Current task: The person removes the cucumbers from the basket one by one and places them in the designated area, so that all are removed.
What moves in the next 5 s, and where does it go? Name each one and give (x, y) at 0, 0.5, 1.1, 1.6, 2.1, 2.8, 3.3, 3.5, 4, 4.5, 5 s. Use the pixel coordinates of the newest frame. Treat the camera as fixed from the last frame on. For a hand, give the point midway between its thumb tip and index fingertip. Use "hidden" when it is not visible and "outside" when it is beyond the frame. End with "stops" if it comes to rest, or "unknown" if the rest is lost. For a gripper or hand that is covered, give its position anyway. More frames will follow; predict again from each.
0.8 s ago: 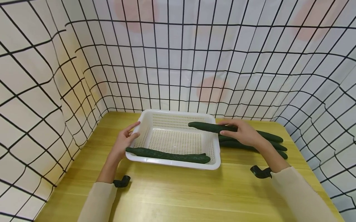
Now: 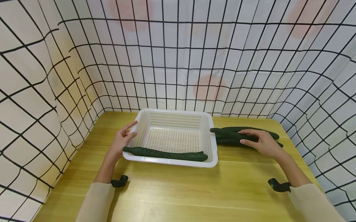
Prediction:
dark green cucumber: (238, 136) (246, 144) (246, 149) (247, 150) (250, 156) stops
right hand: (242, 136) (247, 144) (242, 148) (242, 150) (242, 140) (217, 127) (191, 136) (185, 139) (177, 148) (174, 154) (173, 154)

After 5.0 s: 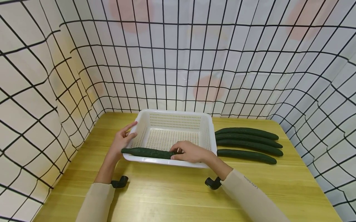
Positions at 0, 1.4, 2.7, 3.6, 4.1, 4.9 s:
long dark green cucumber: (164, 155) (192, 136) (250, 154) (256, 161) stops
right hand: (173, 155) (206, 136) (260, 156) (253, 161) (253, 146) (196, 138)

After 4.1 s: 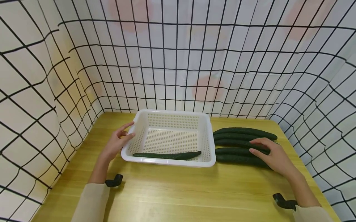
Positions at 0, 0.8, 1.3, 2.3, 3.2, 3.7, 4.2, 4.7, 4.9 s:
tapered dark green cucumber: (167, 156) (167, 156) (167, 156) (167, 157) (174, 144) (190, 135) (219, 140) (249, 150) (255, 154)
right hand: (252, 146) (195, 138) (175, 141) (173, 158) (178, 145) (198, 137) (226, 142) (256, 153) (261, 159)

